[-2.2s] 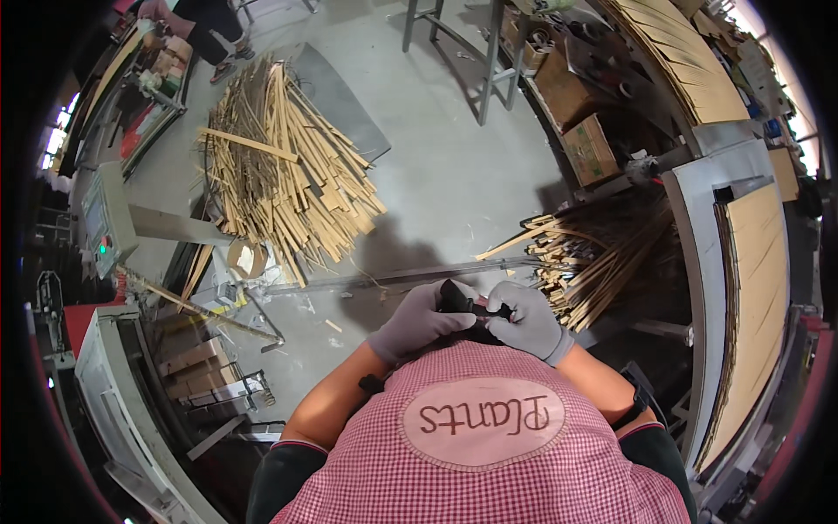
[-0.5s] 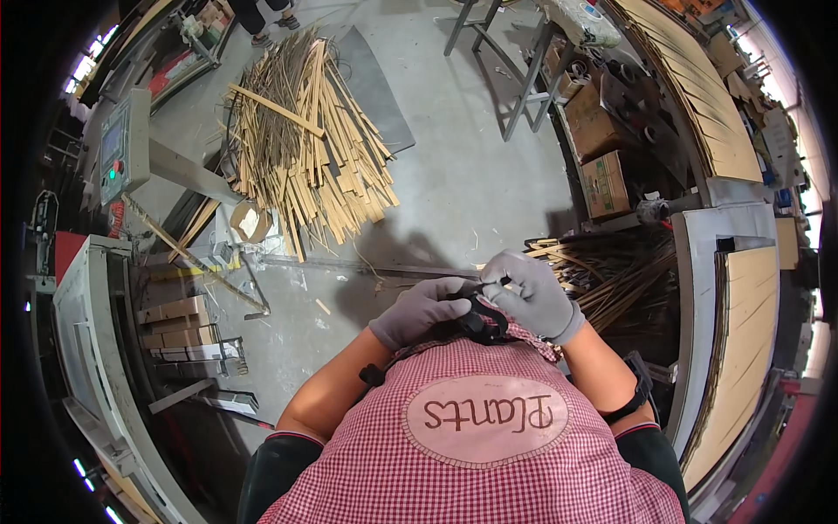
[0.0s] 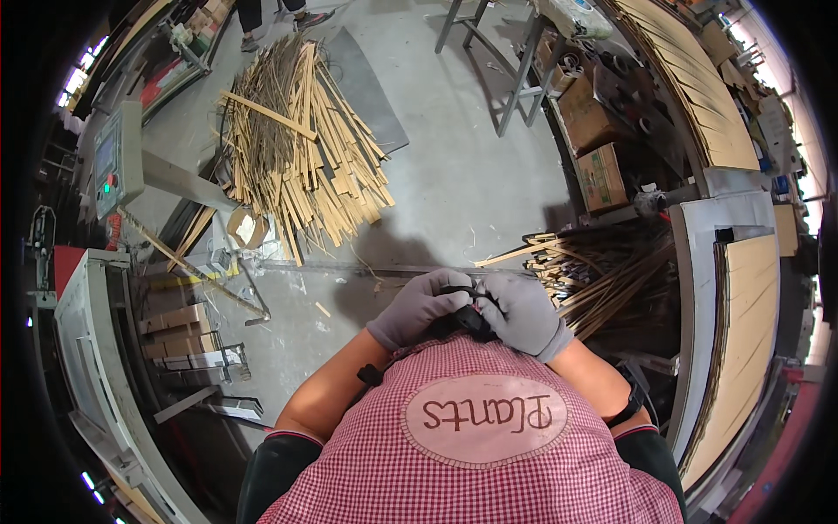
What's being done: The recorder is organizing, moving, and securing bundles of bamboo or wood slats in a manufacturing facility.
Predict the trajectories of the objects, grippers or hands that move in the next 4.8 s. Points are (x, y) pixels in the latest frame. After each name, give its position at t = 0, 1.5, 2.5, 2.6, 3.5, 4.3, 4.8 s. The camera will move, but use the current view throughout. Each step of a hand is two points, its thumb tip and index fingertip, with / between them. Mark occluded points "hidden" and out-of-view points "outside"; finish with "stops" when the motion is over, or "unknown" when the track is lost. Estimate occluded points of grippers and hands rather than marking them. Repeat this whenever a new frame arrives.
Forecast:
black strap-on device with cable: (471, 312) (452, 278) (393, 229) (382, 228) (226, 181) (333, 0) (410, 92)
left hand: (463, 298)/(472, 285) (478, 338)/(482, 326) (446, 226)/(448, 175) (426, 217)/(428, 176) (224, 97)/(203, 83) (318, 12)/(310, 17) unknown
right hand: (485, 299)/(487, 290) (484, 296)/(490, 292) (430, 293)/(421, 289) (419, 302)/(401, 288) (676, 340)/(658, 316) (702, 224)/(674, 171) (652, 201)/(607, 162)

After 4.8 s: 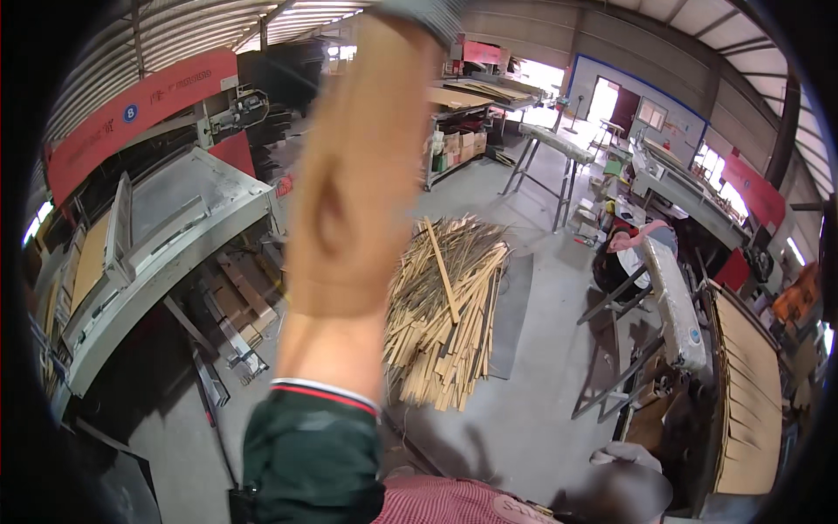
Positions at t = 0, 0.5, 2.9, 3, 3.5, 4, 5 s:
black strap-on device with cable: (552, 364) (547, 402) (442, 416) (451, 416) (455, 428) (477, 381) (423, 417)
left hand: (517, 7)/(511, 11) (571, 403)/(582, 389) (605, 295)/(605, 283) (582, 349)/(583, 329) (561, 430)/(570, 414) (539, 299)/(543, 292) (515, 313)/(516, 303)
right hand: (616, 472)/(608, 449) (561, 423)/(561, 411) (444, 491)/(432, 471) (451, 489)/(431, 476) (486, 421)/(438, 429) (528, 286)/(531, 295) (450, 418)/(424, 422)

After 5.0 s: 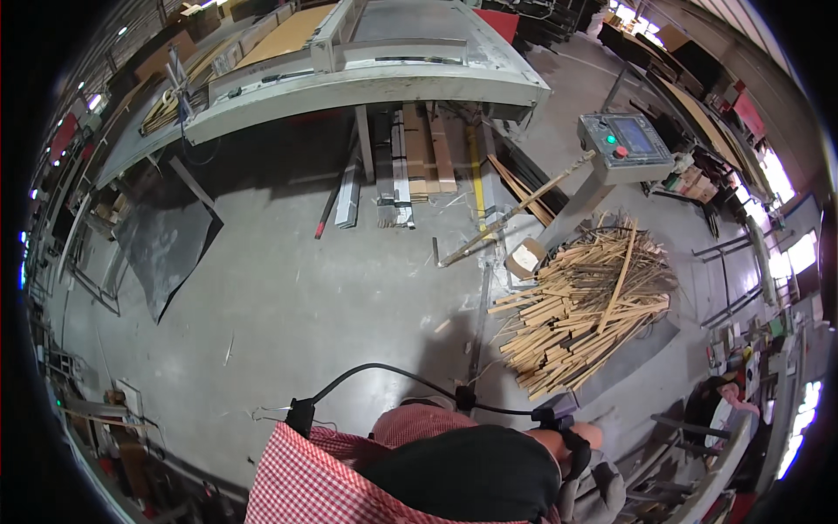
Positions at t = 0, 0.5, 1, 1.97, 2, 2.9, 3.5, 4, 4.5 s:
black strap-on device with cable: (563, 426) outside hidden hidden hidden hidden hidden hidden hidden
left hand: (675, 399)/(680, 391) (524, 335)/(529, 343) (573, 455)/(577, 454) outside outside outside outside outside outside
right hand: (607, 464)/(580, 445) outside outside outside outside outside outside outside outside

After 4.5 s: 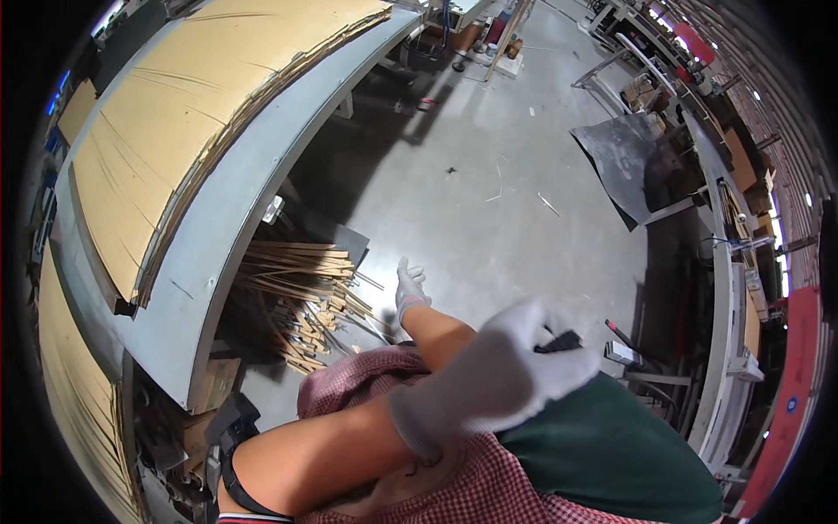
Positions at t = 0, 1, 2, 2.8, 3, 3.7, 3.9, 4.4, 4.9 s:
black strap-on device with cable: (230, 435) (230, 435) (230, 435) (204, 508) outside outside outside outside outside
left hand: (579, 369)/(568, 346) (501, 465)/(530, 426) (557, 428)/(577, 413) (198, 183)/(198, 177) (102, 259)/(97, 250) (108, 412)/(103, 405) (94, 432)/(93, 426) (79, 404)/(78, 402) (263, 399)/(260, 397)
right hand: (411, 294)/(413, 285) (366, 12)/(359, 18) (425, 1)/(421, 8) (276, 487)/(238, 484) (257, 516)/(216, 521) outside outside outside outside

